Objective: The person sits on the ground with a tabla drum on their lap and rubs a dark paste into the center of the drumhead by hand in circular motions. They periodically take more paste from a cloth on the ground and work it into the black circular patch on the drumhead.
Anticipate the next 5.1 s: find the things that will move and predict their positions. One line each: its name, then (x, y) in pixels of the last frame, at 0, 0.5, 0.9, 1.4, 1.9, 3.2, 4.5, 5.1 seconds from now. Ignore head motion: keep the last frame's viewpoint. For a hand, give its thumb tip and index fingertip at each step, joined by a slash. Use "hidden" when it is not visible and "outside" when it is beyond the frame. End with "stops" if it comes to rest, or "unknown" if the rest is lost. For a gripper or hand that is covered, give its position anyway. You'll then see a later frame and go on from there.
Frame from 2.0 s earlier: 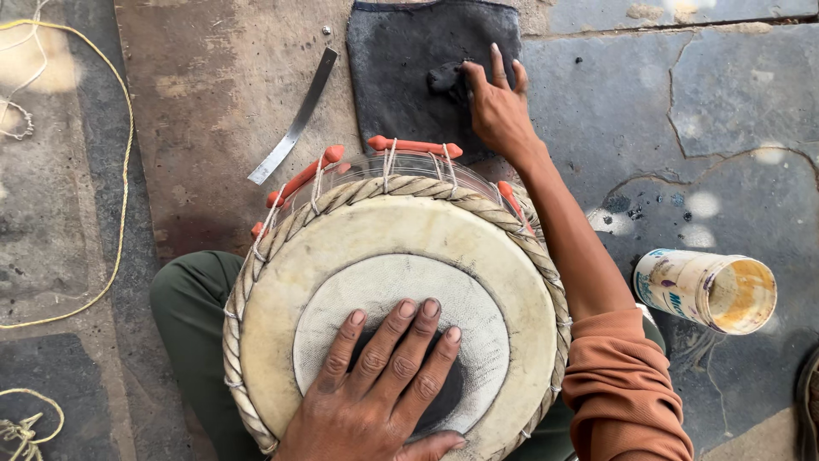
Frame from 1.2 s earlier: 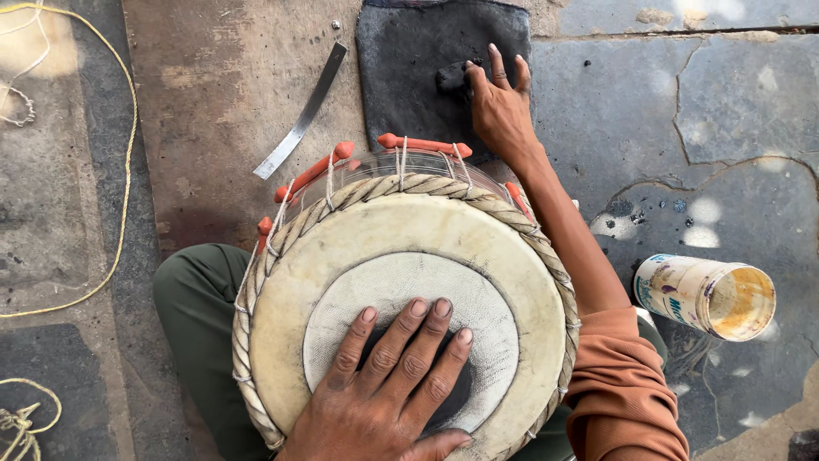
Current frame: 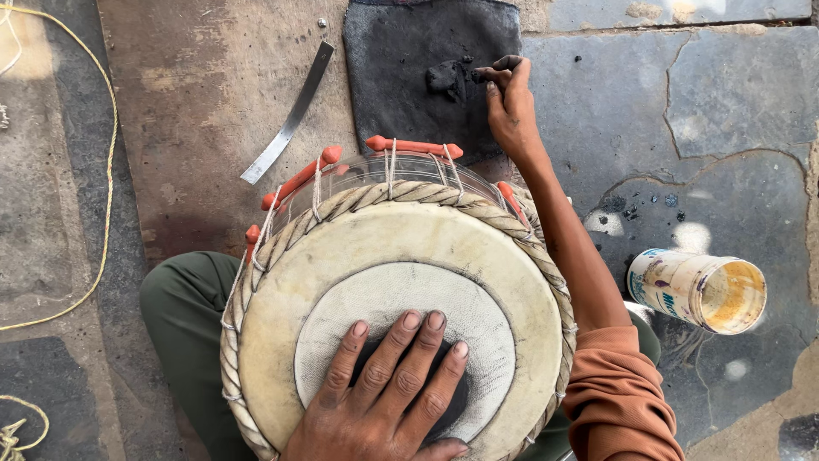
right hand: (495, 86)/(500, 67) (473, 107)/(469, 81) (493, 94)/(487, 76) (475, 105)/(470, 89) (486, 95)/(490, 79) (494, 82)/(502, 64) (457, 115)/(463, 101) (510, 90)/(521, 74)

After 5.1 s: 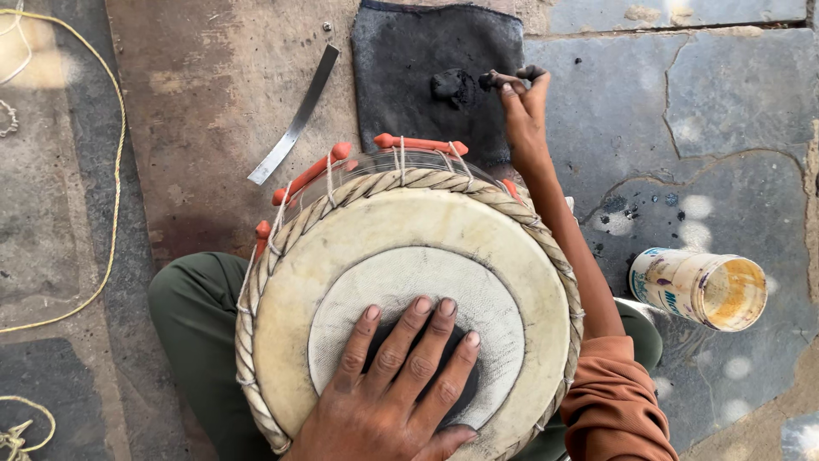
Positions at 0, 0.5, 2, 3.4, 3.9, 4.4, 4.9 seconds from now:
tabla drum: (409, 318) (425, 301) (437, 301) stops
left hand: (480, 435)/(471, 337) (444, 406)/(460, 297) (380, 255)/(384, 165) stops
right hand: (510, 90)/(521, 74) (657, 165)/(700, 136) (464, 423)/(470, 438) (486, 388)/(488, 395) (431, 423)/(428, 415) (479, 400)/(460, 384) (481, 397)/(480, 378)

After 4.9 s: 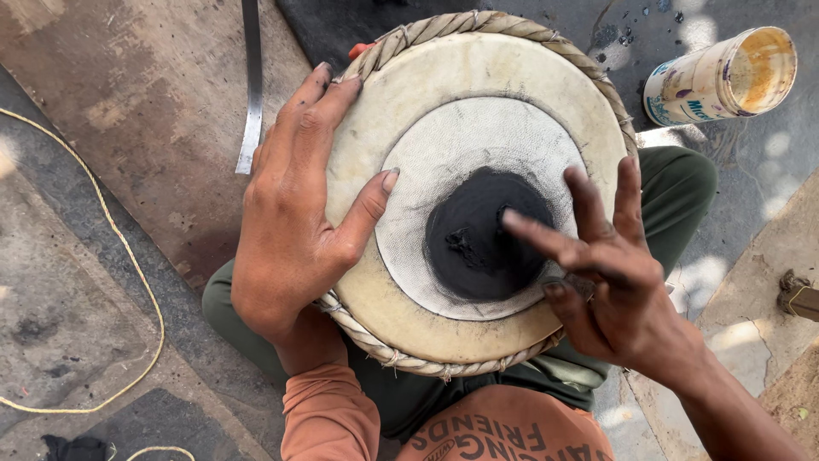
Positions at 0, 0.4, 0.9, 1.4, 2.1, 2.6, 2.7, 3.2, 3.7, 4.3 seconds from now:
left hand: (387, 179)/(348, 82) (388, 181)/(350, 86) (392, 182)/(352, 94) (387, 184)/(350, 98) (392, 183)/(350, 90) (394, 188)/(331, 92) (392, 182)/(333, 94) (391, 183)/(356, 119) (384, 172)/(337, 122) (390, 166)/(361, 149)
right hand: (545, 269)/(540, 250) (556, 302)/(549, 287) (525, 287)/(486, 252) (521, 344)/(526, 242) (586, 363)/(536, 252) (527, 306)/(500, 273) (514, 288)/(483, 259) (524, 270)/(494, 241) (514, 279)/(490, 257) (522, 280)/(497, 257)

